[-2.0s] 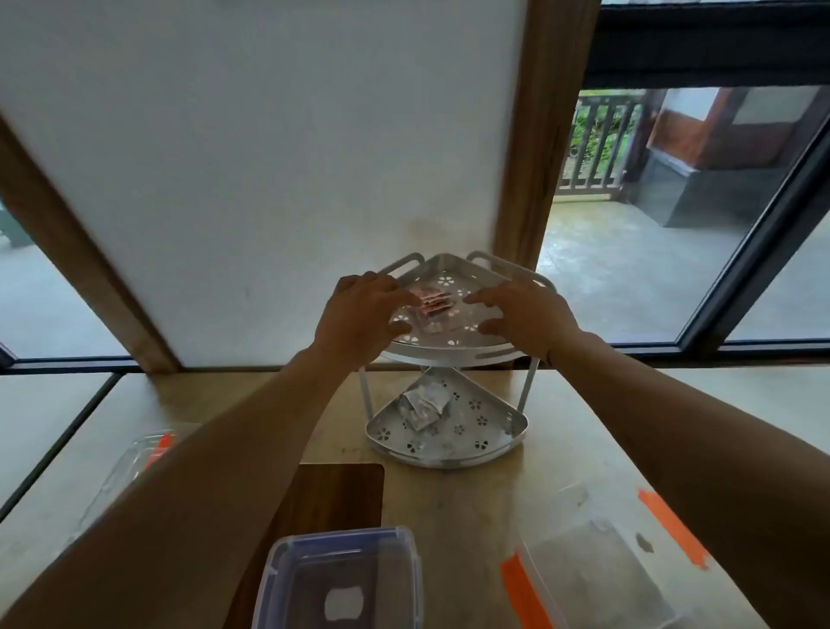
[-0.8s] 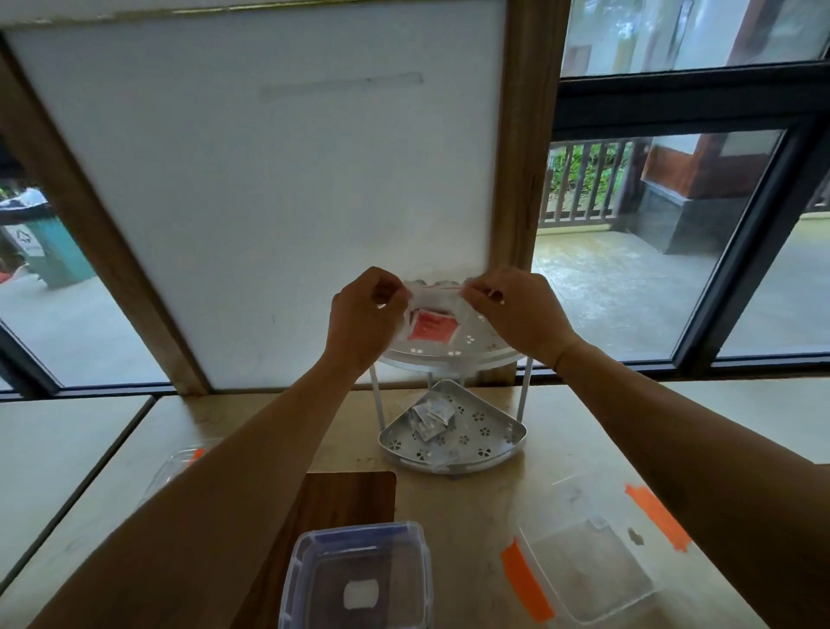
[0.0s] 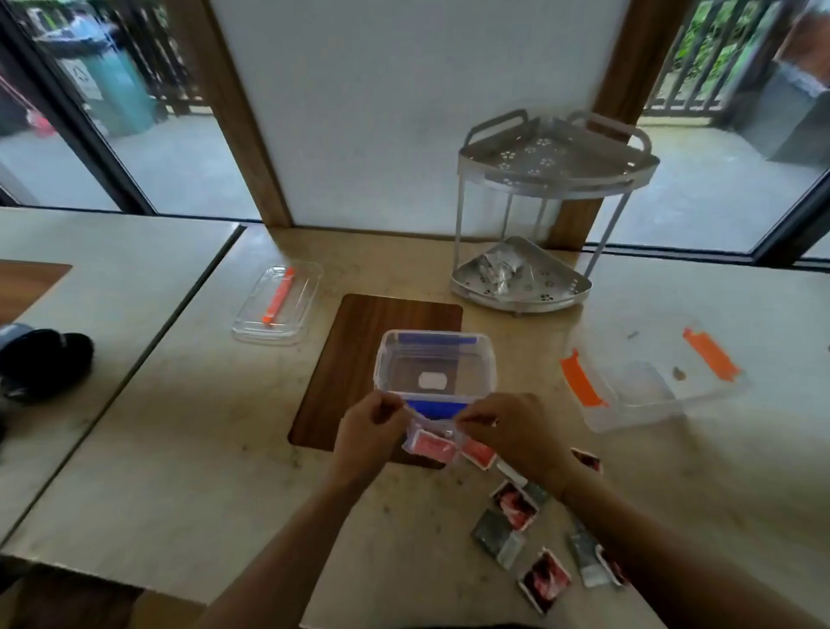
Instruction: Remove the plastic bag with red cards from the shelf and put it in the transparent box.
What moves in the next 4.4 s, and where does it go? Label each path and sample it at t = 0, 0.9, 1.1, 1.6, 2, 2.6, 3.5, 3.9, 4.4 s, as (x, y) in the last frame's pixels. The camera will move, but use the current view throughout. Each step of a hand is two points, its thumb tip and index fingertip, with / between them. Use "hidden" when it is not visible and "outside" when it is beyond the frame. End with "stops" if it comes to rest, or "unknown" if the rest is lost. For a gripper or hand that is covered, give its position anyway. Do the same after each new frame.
small clear zip bag: (432, 437) (410, 500) (414, 504) (417, 491) (424, 501) (431, 492) (433, 457) (431, 415) (424, 377)
bunch of red cards: (432, 446) (416, 509) hidden hidden hidden (436, 506) (435, 486) (431, 447) (430, 407)
left hand: (408, 415)/(408, 414) (410, 473)/(410, 479) (416, 478)/(423, 492) (423, 486)/(423, 500) (421, 495)/(421, 506) (414, 489)/(407, 501) (425, 491)/(441, 449) (420, 449)/(423, 422) (426, 400)/(425, 406)
right hand: (461, 420)/(455, 418) (415, 487)/(417, 488) (413, 494)/(416, 492) (405, 503)/(414, 495) (423, 504)/(422, 513) (449, 479)/(465, 500) (444, 428)/(448, 442) (469, 384)/(447, 410) (432, 399)/(431, 416)

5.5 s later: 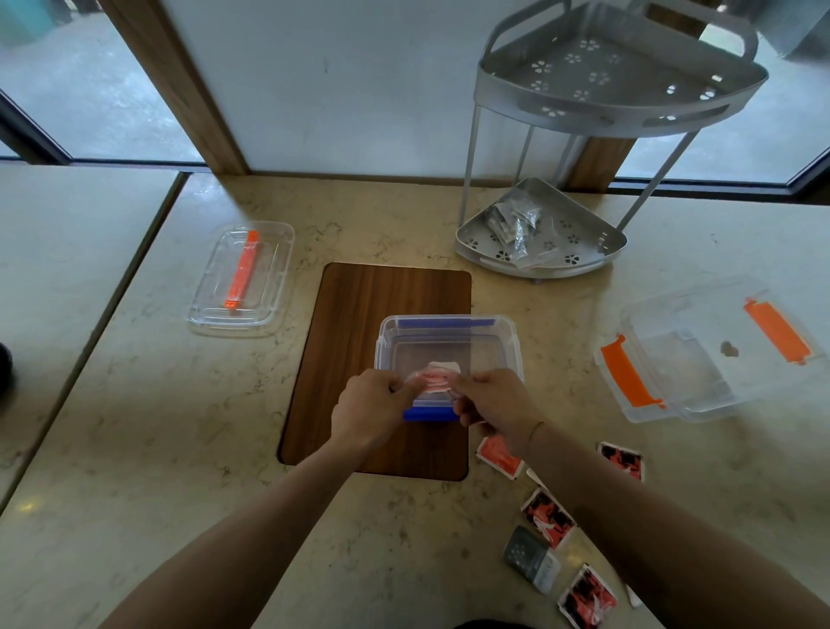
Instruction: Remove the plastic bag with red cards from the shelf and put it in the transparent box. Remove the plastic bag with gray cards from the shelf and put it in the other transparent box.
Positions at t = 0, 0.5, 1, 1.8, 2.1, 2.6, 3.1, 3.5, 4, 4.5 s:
small clear zip bag: (437, 380) (438, 379) (441, 361) (633, 517) outside outside outside outside hidden hidden
left hand: (426, 374)/(408, 406) (422, 358)/(408, 384) (425, 339)/(412, 363) (616, 448)/(619, 451) (783, 541)/(780, 539) outside outside outside (769, 498)/(743, 476) (561, 458)/(540, 428)
right hand: (452, 372)/(450, 394) (458, 352)/(456, 369) (465, 335)/(460, 363) (677, 544)/(668, 541) outside outside outside outside outside (648, 475)/(654, 436)

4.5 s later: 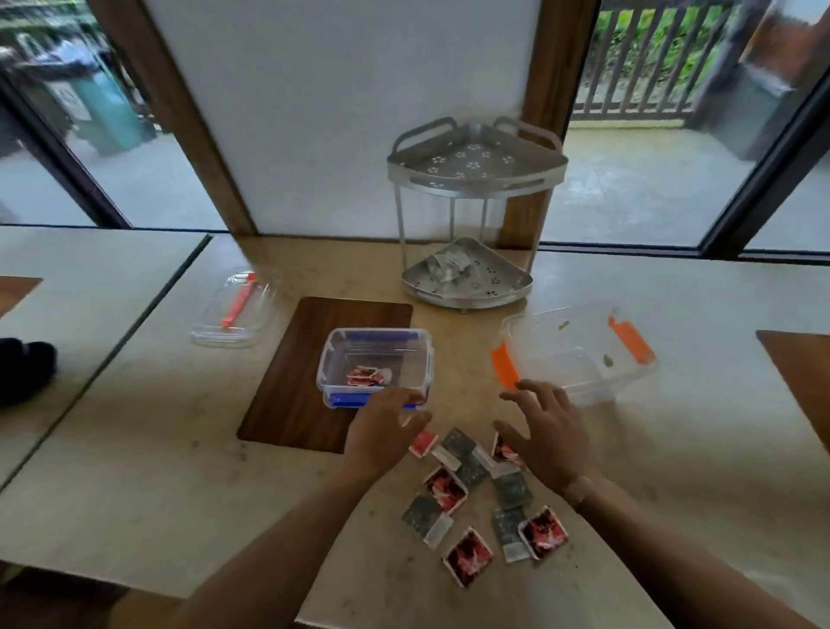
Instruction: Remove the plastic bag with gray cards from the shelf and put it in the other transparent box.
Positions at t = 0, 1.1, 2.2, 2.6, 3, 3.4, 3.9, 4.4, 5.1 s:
large clear zip bag: (449, 266) (449, 266) (449, 266) (452, 272) (451, 280) (451, 273) (435, 337) (537, 463) (671, 588)
bunch of gray cards: (446, 267) (446, 267) (446, 267) (448, 270) (445, 285) (437, 284) (424, 359) (524, 484) (662, 603)
left hand: (430, 411)/(422, 394) (405, 305)/(401, 298) (448, 285)/(447, 289) (439, 273)/(438, 278) (422, 265)/(422, 267) (420, 247)/(417, 243) (400, 310)/(399, 298) (503, 421)/(505, 416) (677, 524)/(681, 524)
right hand: (496, 428)/(504, 401) (457, 318)/(469, 296) (466, 295)/(469, 284) (476, 285)/(478, 283) (473, 274)/(476, 278) (477, 247)/(482, 252) (477, 305)/(478, 306) (611, 452)/(607, 451) (732, 609)/(722, 606)

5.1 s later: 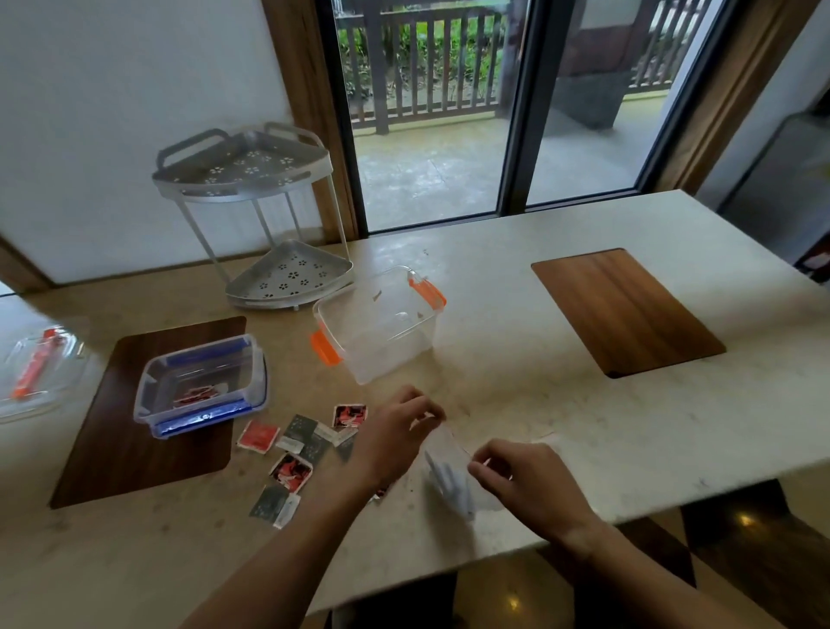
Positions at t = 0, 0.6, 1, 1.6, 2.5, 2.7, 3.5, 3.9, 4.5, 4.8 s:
large clear zip bag: (451, 471) (439, 470) (444, 478) (440, 473) (440, 483) (440, 481) (443, 474) (450, 435) (414, 390) (385, 369)
bunch of gray cards: (450, 485) (445, 493) (450, 504) (446, 497) (445, 503) (447, 500) (447, 491) (460, 459) (419, 408) (399, 395)
left hand: (439, 419)/(443, 418) (441, 434)/(433, 450) (438, 452)/(440, 456) (445, 455)/(441, 464) (441, 459)/(439, 470) (439, 459)/(435, 477) (401, 453)/(385, 464) (384, 399)/(394, 413) (443, 423)/(423, 386) (405, 404)/(395, 372)
right hand: (467, 462)/(469, 465) (433, 457)/(434, 452) (433, 467)/(441, 454) (444, 467)/(442, 460) (439, 461)/(448, 474) (438, 459)/(454, 478) (481, 440)/(497, 445) (479, 410)/(491, 431) (439, 335)/(433, 360) (434, 311)/(437, 323)

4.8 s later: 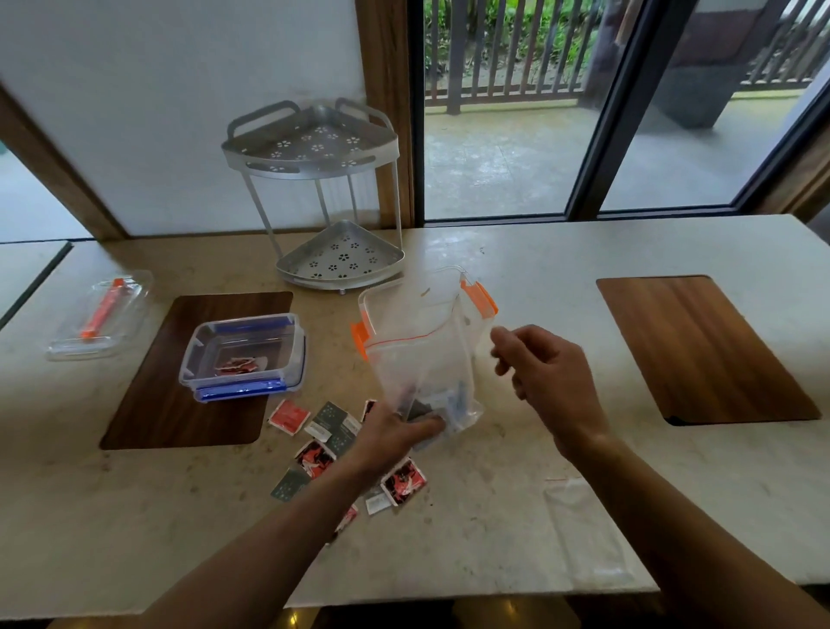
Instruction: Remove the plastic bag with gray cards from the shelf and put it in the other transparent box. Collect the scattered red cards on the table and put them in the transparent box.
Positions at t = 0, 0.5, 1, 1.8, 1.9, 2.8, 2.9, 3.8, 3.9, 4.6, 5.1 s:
large clear zip bag: (424, 381) (404, 338) (404, 328) (405, 318) (406, 317) (407, 291) (412, 291) (554, 435) (594, 462) (660, 492) (650, 507)
bunch of gray cards: (434, 407) (419, 387) (415, 373) (416, 346) stops
left hand: (440, 424)/(435, 386) (418, 384)/(414, 363) (382, 380)/(389, 337) (394, 316)/(399, 313) (396, 312)/(399, 313) (391, 268)/(393, 267) (392, 268)/(393, 265) (510, 385)/(512, 395) (539, 404)/(535, 403) (614, 417)/(618, 417) (612, 437)/(610, 434)
right hand: (491, 337)/(490, 348) (417, 391)/(422, 367) (412, 355)/(421, 350) (418, 317)/(418, 318) (418, 317)/(419, 318) (430, 264)/(427, 267) (431, 260)/(429, 264) (618, 478)/(600, 420) (656, 512)/(640, 448) (772, 566)/(764, 572) (749, 576)/(758, 594)

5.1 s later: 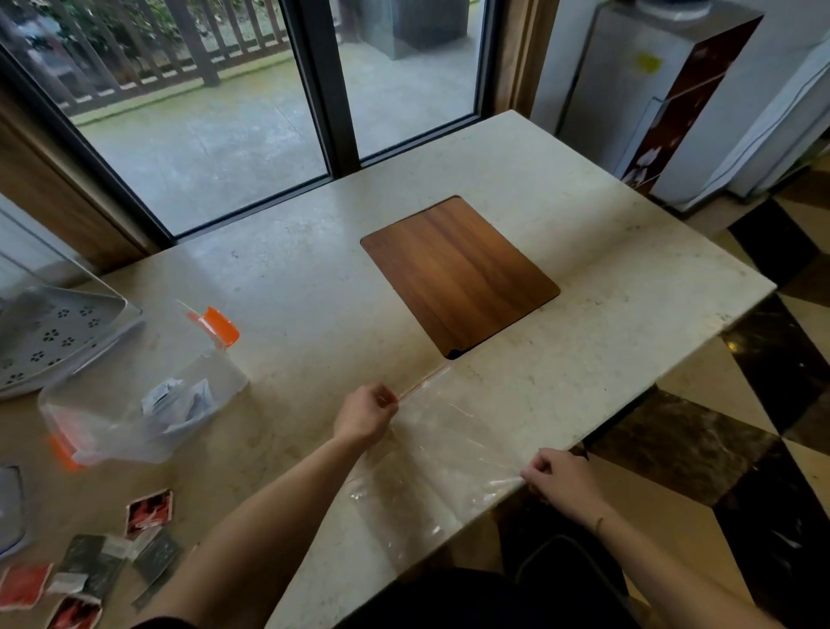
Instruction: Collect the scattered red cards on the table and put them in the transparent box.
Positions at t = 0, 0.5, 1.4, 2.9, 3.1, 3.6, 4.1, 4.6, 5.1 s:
red and black card: outside outside outside outside outside outside outside (92, 621) (133, 588)
red and black card: (195, 578) (195, 578) (195, 578) (195, 578) (195, 578) (195, 578) (188, 564) (90, 618) (125, 587)
left hand: (395, 405)/(395, 402) (400, 399)/(395, 383) (298, 464)/(273, 429) outside outside outside outside (69, 625)/(67, 619) (69, 613)/(56, 588)
right hand: (523, 475)/(532, 486) (516, 463)/(528, 477) (387, 437)/(394, 386) (168, 602)/(151, 554) (188, 576)/(156, 554) (186, 579)/(169, 561) (173, 583)/(185, 575) (63, 626)/(65, 622) (108, 598)/(112, 584)

